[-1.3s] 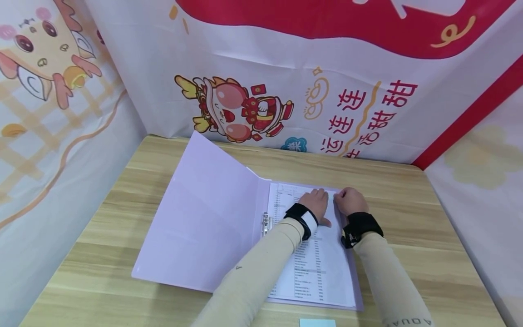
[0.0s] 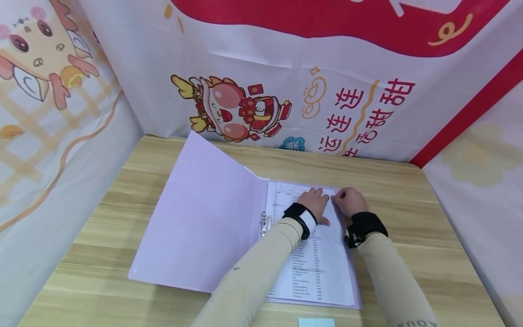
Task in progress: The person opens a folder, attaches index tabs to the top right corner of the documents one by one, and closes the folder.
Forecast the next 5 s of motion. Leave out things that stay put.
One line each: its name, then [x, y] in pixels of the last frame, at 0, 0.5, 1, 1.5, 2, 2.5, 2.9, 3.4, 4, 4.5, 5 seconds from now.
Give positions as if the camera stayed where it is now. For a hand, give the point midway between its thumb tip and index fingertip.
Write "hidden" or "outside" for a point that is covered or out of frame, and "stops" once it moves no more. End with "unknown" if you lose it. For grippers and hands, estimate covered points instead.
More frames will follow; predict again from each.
left hand: [324, 212] [323, 211] [322, 212] [323, 212] [332, 210] [337, 234] [318, 262] [303, 266] [300, 262] [301, 261] [323, 276]
right hand: [332, 199] [334, 199] [339, 199] [350, 196] [355, 206] [348, 229] [344, 250] [341, 261] [338, 258] [337, 257] [335, 253]

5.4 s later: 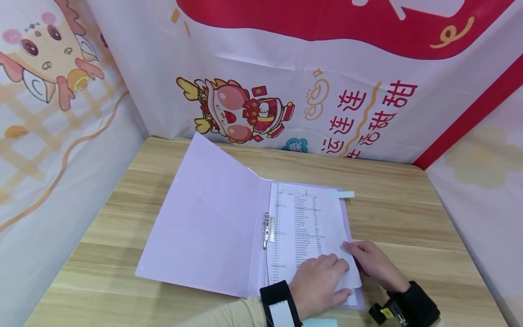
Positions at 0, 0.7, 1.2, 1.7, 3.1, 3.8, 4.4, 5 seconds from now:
printed white sheet: [310, 238] [309, 238] [309, 231] [296, 226] [241, 231] [239, 233] [240, 233] [244, 233]
left hand: [346, 279] [349, 270] [315, 257] [262, 250] [193, 276] [209, 266] [210, 258] [223, 253]
right hand: [339, 252] [341, 250] [344, 237] [327, 223] [232, 228] [231, 235] [233, 235] [262, 230]

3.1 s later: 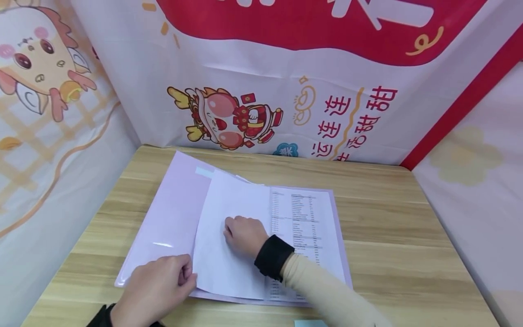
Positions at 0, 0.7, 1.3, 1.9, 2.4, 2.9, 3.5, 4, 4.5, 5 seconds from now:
pad of light blue index tabs: [311, 323] [311, 323] [311, 323] [311, 323] [311, 323] [311, 323] [311, 323] [313, 324] [314, 321] [314, 303]
left hand: [185, 279] [202, 271] [202, 262] [214, 255] [244, 258] [282, 266] [289, 278] stops
right hand: [224, 231] [223, 239] [225, 239] [253, 232] [285, 247] [316, 295] [322, 323] [325, 325] [324, 325] [324, 312]

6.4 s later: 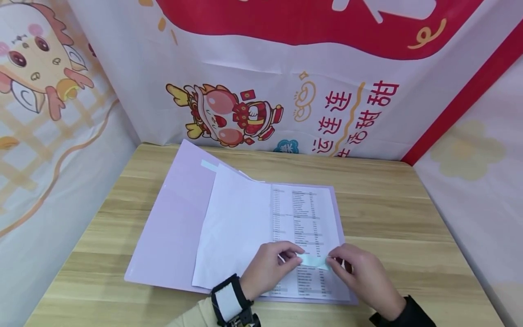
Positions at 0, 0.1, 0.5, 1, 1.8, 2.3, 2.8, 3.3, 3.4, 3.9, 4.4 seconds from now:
pad of light blue index tabs: [312, 261] [312, 260] [311, 258] [310, 259] [304, 262] [305, 260] [305, 260] [303, 259] [299, 258] [297, 261] [303, 288]
light blue index tab: hidden hidden hidden hidden hidden hidden [316, 262] [319, 265] [323, 266] [328, 262] [339, 253]
left hand: [300, 256] [299, 255] [298, 254] [300, 257] [305, 260] [299, 260] [296, 260] [296, 260] [296, 260] [296, 262] [303, 291]
right hand: [322, 262] [322, 261] [321, 261] [320, 262] [315, 264] [317, 263] [324, 268] [331, 272] [335, 272] [343, 267] [352, 261]

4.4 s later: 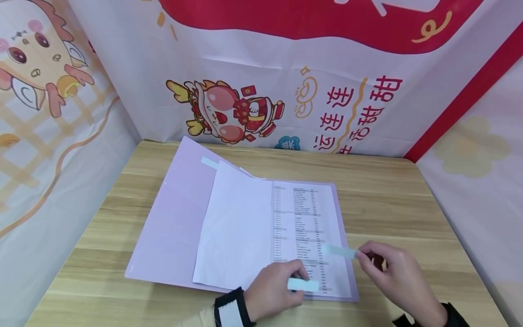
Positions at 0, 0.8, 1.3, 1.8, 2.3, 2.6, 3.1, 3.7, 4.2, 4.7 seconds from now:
pad of light blue index tabs: [303, 285] [306, 317] [305, 317] [300, 317] stops
light blue index tab: [340, 251] [338, 253] [340, 246] [348, 215] [345, 190] [340, 184] [336, 191] stops
left hand: [303, 289] [302, 319] [302, 318] [323, 252] [315, 188] [316, 192] [315, 207] [321, 204] stops
right hand: [353, 258] [351, 258] [352, 248] [356, 218] [353, 191] [348, 187] [342, 191] stops

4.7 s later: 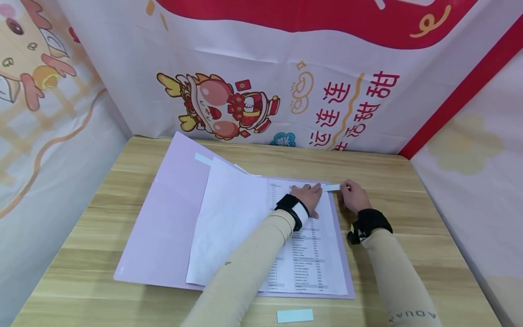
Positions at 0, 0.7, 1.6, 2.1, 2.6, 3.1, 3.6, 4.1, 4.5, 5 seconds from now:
right hand: [337, 187] [339, 189] [328, 189] [328, 190] [323, 192] [327, 191] stops

